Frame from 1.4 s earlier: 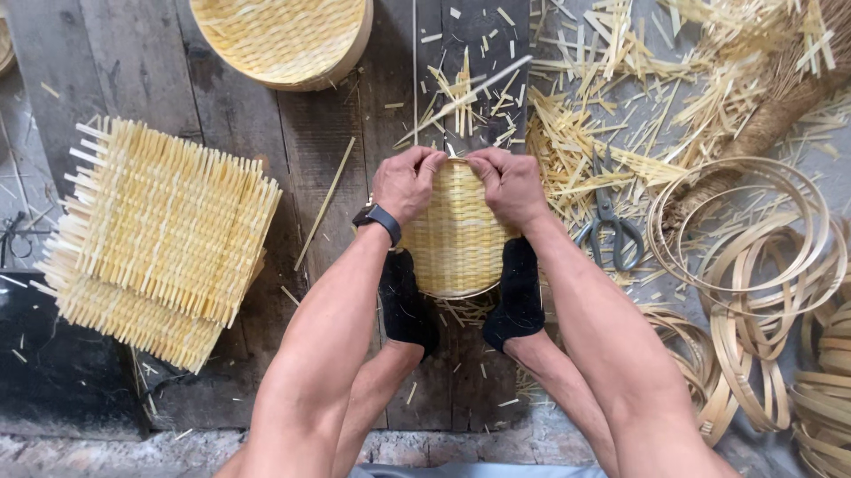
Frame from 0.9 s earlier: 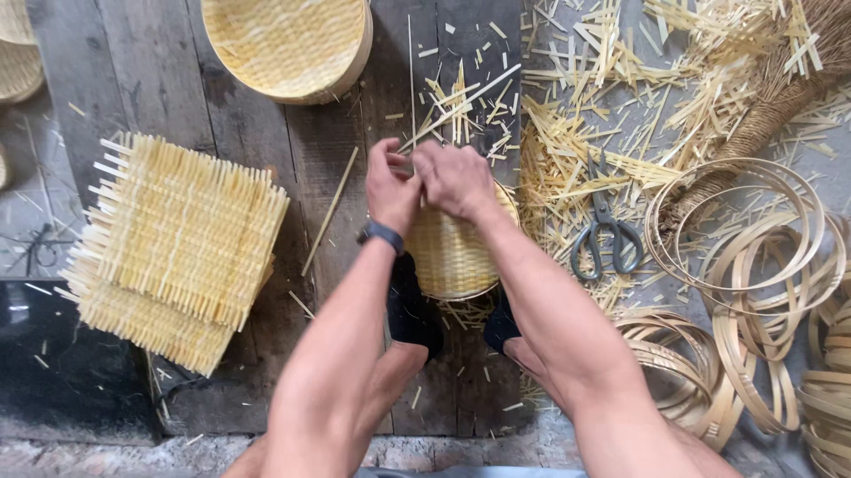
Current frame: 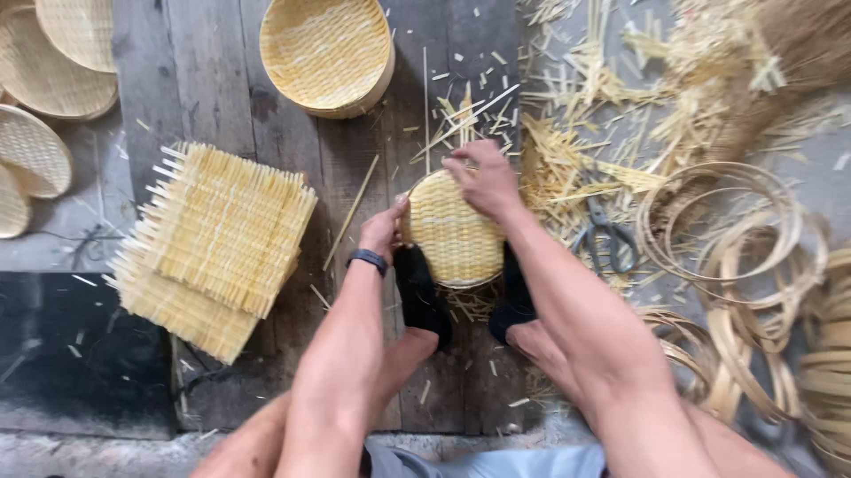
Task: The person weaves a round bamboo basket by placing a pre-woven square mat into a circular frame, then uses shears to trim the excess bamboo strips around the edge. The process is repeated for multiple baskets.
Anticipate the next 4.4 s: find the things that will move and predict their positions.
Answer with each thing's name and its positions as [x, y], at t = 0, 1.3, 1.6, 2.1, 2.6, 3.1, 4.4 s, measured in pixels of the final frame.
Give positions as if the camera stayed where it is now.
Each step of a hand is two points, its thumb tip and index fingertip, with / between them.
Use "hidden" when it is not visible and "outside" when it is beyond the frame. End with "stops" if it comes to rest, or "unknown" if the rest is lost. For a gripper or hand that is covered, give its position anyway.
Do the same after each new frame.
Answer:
round woven bamboo basket: [455, 228] [472, 228] [477, 226] [474, 232] [483, 227] [488, 228] [483, 236]
large metal shears: [598, 222] [591, 244] [641, 217] [561, 238] [551, 241] [557, 232] [555, 226]
left hand: [406, 197]/[409, 211] [483, 246]/[463, 193] [482, 250]/[484, 199] [475, 252]/[488, 203] [512, 240]/[448, 202] [511, 248]/[463, 192] [490, 270]/[491, 201]
right hand: [442, 161]/[451, 157] [581, 275]/[586, 261] [607, 249]/[610, 247] [545, 260]/[551, 266] [546, 264]/[572, 251] [564, 248]/[583, 244] [567, 229]/[574, 228]

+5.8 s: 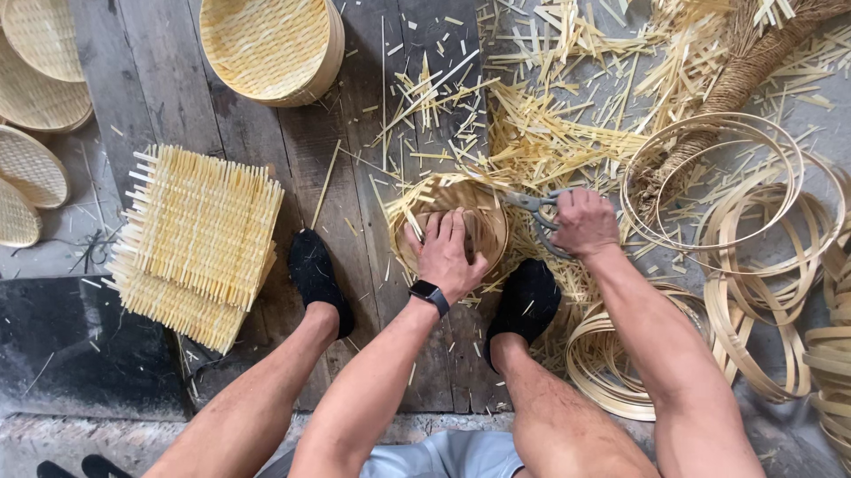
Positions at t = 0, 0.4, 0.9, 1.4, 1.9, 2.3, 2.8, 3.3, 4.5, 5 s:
round woven bamboo basket: [451, 230] [451, 231] [448, 229] [450, 226] [449, 228] [452, 230] [452, 235] [454, 239] [461, 242] [468, 243]
round wooden mold: [453, 228] [453, 230] [449, 227] [452, 224] [451, 228] [454, 230] [456, 233] [458, 240] [461, 243] [467, 246]
large metal shears: [532, 203] [527, 203] [532, 204] [524, 200] [526, 205] [519, 199] [514, 200] [516, 204] [563, 190] [562, 187]
left hand: [479, 254]/[455, 208] [472, 264]/[467, 213] [462, 261]/[465, 216] [477, 237]/[423, 194] [475, 252]/[438, 195] [471, 260]/[456, 197] [456, 272]/[473, 213] [444, 278]/[486, 231] [462, 202]/[450, 182] [482, 201]/[470, 185]
right hand: [569, 206]/[570, 206] [558, 208]/[567, 205] [557, 205]/[568, 204] [545, 217]/[557, 207] [548, 204]/[557, 202] [544, 217]/[554, 207] [539, 210]/[554, 205] [539, 218]/[554, 204] [553, 225]/[578, 219] [511, 228]/[515, 227]

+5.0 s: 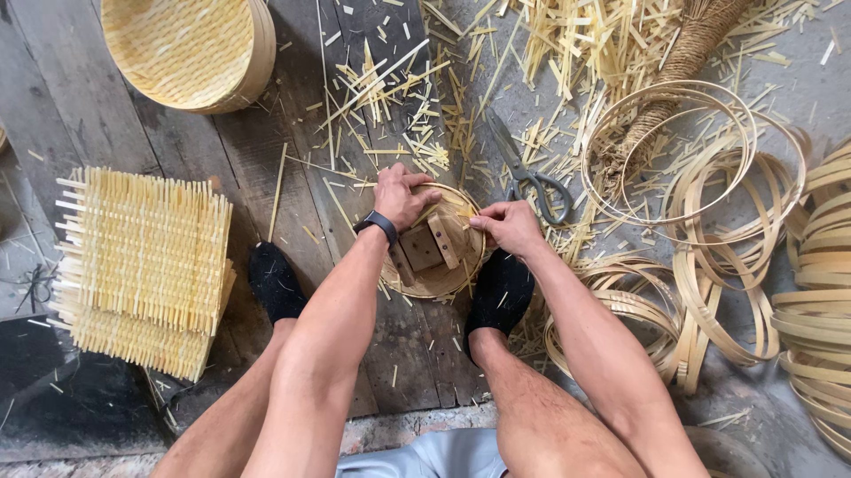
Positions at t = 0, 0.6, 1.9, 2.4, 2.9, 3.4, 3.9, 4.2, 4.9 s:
round woven bamboo basket: [429, 242] [423, 242] [417, 235] [431, 213] [330, 201] [323, 222] [386, 220] [392, 224] [272, 89]
round wooden mold: [429, 244] [422, 245] [416, 238] [439, 246] [457, 237] [447, 253] [415, 293] [402, 279] [374, 247]
left hand: [439, 197]/[426, 180] [377, 224]/[374, 220] [384, 267]/[387, 262] [411, 266]/[402, 223] [235, 192]/[273, 225] [227, 206]/[256, 198] [313, 176]/[331, 173] [366, 183]/[345, 166] [259, 187]/[288, 164]
right hand: [472, 221]/[477, 219] [473, 241]/[471, 238] [468, 239]/[488, 229] [456, 226]/[432, 223] [502, 234]/[465, 225] [518, 224]/[488, 217] [459, 238]/[445, 235] [501, 239]/[478, 243] [498, 246]/[485, 248]

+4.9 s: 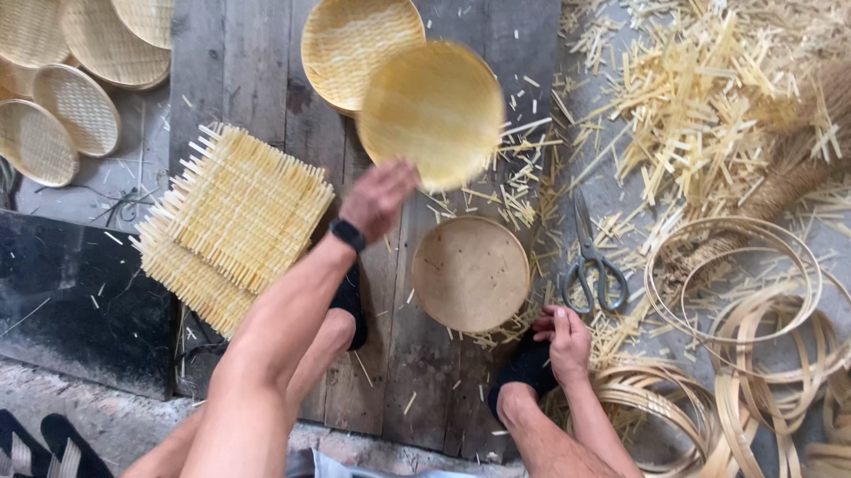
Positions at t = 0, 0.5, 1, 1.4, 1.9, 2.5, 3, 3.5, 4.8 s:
round woven bamboo basket: [429, 116] [349, 38] [351, 46] stops
square woven bamboo mat: [249, 208] [249, 208] [249, 208] [246, 201] [260, 207] [255, 200] [249, 196] [330, 115] [468, 257]
left hand: [384, 186]/[416, 176] [354, 110]/[364, 98] [352, 134]/[335, 95] [298, 246]/[270, 227] [298, 254]/[269, 223] [295, 261]/[263, 232] [268, 247]/[250, 216] [320, 250]/[319, 223] [408, 258]/[384, 240]
right hand: [560, 310]/[544, 309] [555, 311]/[541, 311] [553, 306]/[540, 307] [553, 302]/[540, 303] [555, 302]/[542, 303] [554, 300]/[542, 300] [556, 296]/[544, 296] [562, 285]/[540, 281] [657, 305]/[679, 295]

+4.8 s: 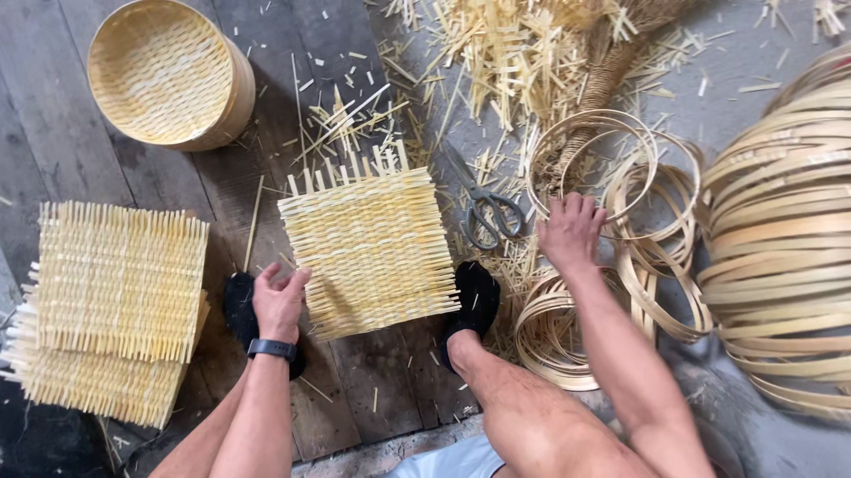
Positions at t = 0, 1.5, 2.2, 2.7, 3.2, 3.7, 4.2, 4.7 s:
square woven bamboo mat: [370, 248] [392, 240] [392, 240] [392, 240] [392, 240] [392, 240] [380, 228] [385, 216]
thin bamboo hoop: [592, 167] [385, 293] [388, 257] [388, 251] [386, 254] [386, 255] [383, 243] [381, 228]
left hand: [306, 273]/[278, 266] [284, 274]/[297, 298] [332, 267]/[326, 266] [334, 259]/[328, 261] [334, 266]/[324, 263] [331, 271]/[323, 266] [350, 211]/[340, 196] [355, 183]/[353, 181]
right hand: [538, 222]/[550, 207] [457, 229]/[460, 256] [440, 241]/[439, 220] [435, 236]/[439, 226] [436, 241]/[441, 232] [437, 240]/[443, 229] [364, 311]/[348, 258] [356, 274]/[344, 239]

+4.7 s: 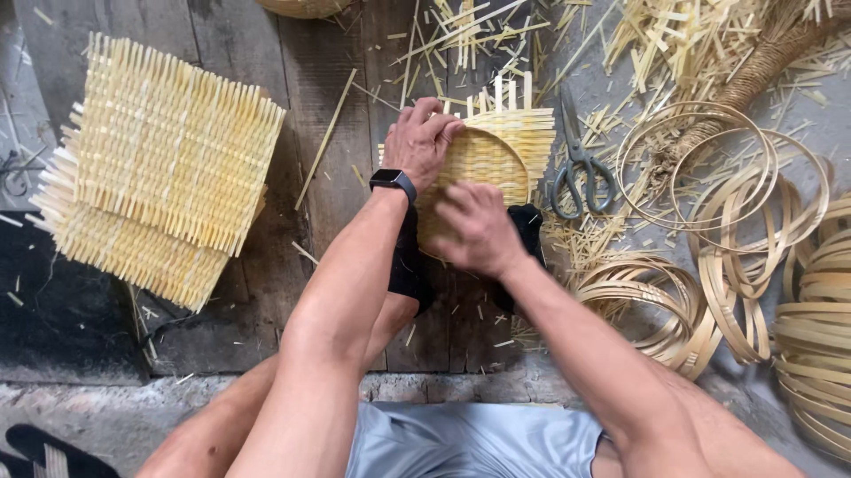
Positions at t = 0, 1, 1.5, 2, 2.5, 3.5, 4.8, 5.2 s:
round wooden mold: hidden hidden hidden hidden [430, 227] [474, 198] [486, 199] [482, 204]
large metal shears: [577, 155] [577, 155] [577, 155] [577, 155] [560, 189] [553, 197] [549, 183] [553, 189]
square woven bamboo mat: [472, 173] [459, 208] [459, 214] [500, 201] [433, 226] [471, 200] [483, 201] [478, 204]
thin bamboo hoop: [468, 186] [461, 203] [460, 215] [500, 207] [431, 225] [471, 199] [485, 200] [479, 204]
left hand: [461, 127]/[454, 123] [414, 141]/[399, 135] [424, 162]/[398, 146] [480, 230]/[496, 211] [378, 271]/[393, 248] [501, 227]/[464, 162] [502, 237]/[497, 170] [475, 248]/[504, 185]
right hand: [433, 232]/[434, 190] [433, 132]/[450, 132] [536, 126]/[537, 122] [625, 281]/[621, 278] [555, 237]/[576, 213] [546, 225]/[574, 211] [551, 212]/[577, 195] [556, 205]/[577, 198]

